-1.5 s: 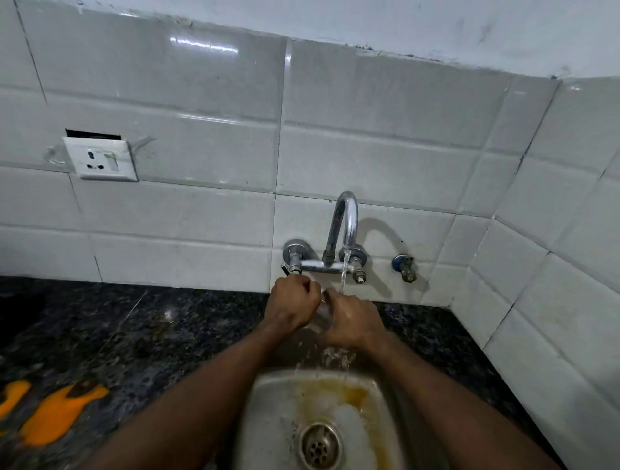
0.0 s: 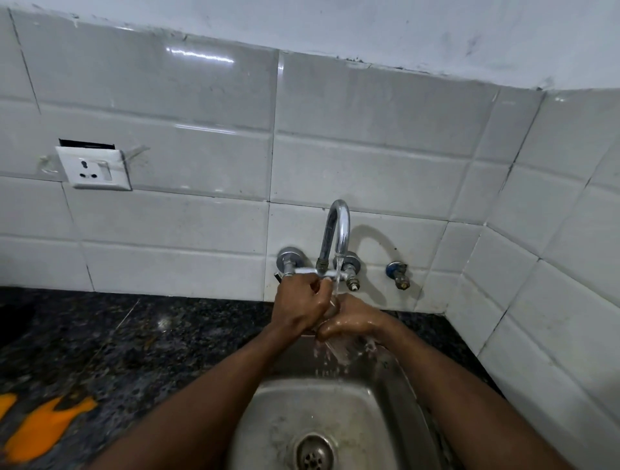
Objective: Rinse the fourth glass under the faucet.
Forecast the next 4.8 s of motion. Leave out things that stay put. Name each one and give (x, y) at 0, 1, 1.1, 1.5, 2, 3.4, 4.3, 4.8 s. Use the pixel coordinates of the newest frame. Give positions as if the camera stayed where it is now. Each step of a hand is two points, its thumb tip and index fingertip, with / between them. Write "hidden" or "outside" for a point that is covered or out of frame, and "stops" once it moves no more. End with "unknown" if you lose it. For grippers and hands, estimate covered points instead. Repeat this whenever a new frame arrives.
clear ribbed drinking glass: (329, 316) (326, 324) (322, 324) (326, 314) (316, 315) (320, 320) (331, 335) (335, 326)
left hand: (326, 276)/(325, 294) (322, 279)/(315, 300) (323, 272)/(320, 297) (312, 308)/(337, 319) (302, 288)/(306, 297) (311, 282)/(305, 297) (320, 281)/(323, 289) (298, 284)/(311, 313)
right hand: (318, 342)/(314, 318) (311, 342)/(314, 300) (304, 337)/(315, 288) (323, 276)/(342, 284) (326, 326)/(321, 298) (310, 342)/(317, 296) (310, 345)/(315, 304) (312, 318)/(335, 285)

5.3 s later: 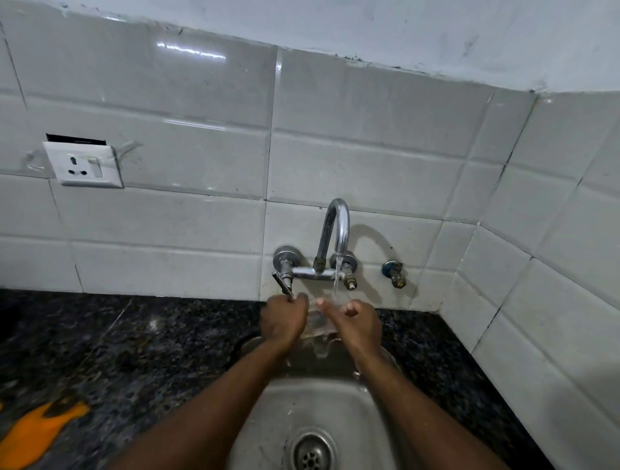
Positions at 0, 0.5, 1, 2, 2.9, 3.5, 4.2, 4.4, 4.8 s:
clear ribbed drinking glass: (321, 317) (304, 317) (306, 318) (300, 320) (306, 328) (311, 328) (313, 327) (305, 322) (306, 320)
left hand: (301, 294)/(303, 311) (310, 278)/(299, 280) (294, 297)/(295, 317) (284, 290)/(294, 306) (288, 304)/(295, 318) (293, 302)/(299, 319) (292, 306)/(299, 319) (290, 294)/(296, 306) (281, 301)/(291, 311)
right hand: (319, 300)/(334, 315) (314, 347)/(302, 326) (328, 341)/(294, 316) (321, 330)/(288, 318) (317, 346)/(284, 330) (319, 352)/(282, 328) (316, 344)/(291, 329) (317, 339)/(285, 323) (322, 342)/(288, 330)

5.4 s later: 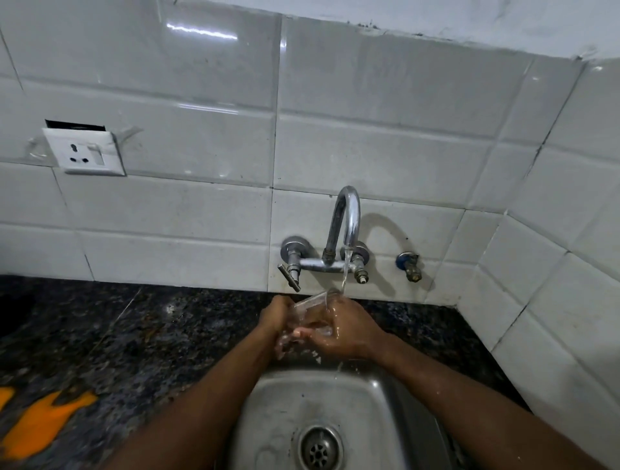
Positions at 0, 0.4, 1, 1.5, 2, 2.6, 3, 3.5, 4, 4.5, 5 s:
clear ribbed drinking glass: (312, 318) (332, 316) (333, 338) (317, 323) (326, 324) (338, 322) (338, 319) (327, 310) (315, 334) (295, 327) (254, 330)
left hand: (290, 306)/(301, 314) (300, 319)/(319, 343) (340, 296)/(332, 298) (300, 289)/(299, 306) (289, 280)/(291, 292) (286, 270)/(288, 285) (302, 275)/(298, 279) (302, 289)/(323, 305) (340, 293)/(323, 292) (315, 269)/(302, 275) (203, 335)/(207, 347)
right hand: (299, 326)/(297, 323) (309, 300)/(327, 309) (340, 324)/(319, 338) (327, 304)/(322, 317) (311, 310)/(330, 286) (318, 310)/(335, 276) (319, 309)/(336, 272) (319, 312)/(343, 288) (296, 345)/(312, 312) (276, 343)/(295, 306) (234, 355)/(263, 306)

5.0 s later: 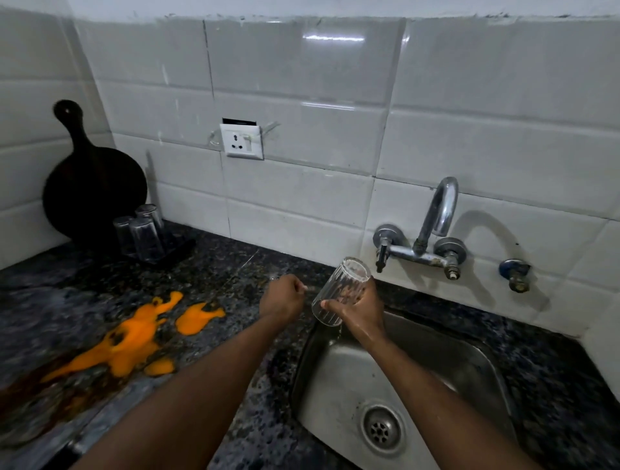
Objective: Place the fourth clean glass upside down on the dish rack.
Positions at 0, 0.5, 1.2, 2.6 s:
clear ribbed drinking glass: (340, 292) (253, 263) (179, 225) (167, 222)
left hand: (300, 286)/(302, 295) (212, 281)/(202, 287) (160, 281)/(140, 272) (157, 282)/(144, 270)
right hand: (321, 306)/(350, 275) (232, 275)/(263, 247) (164, 235)/(188, 214) (157, 236)/(173, 214)

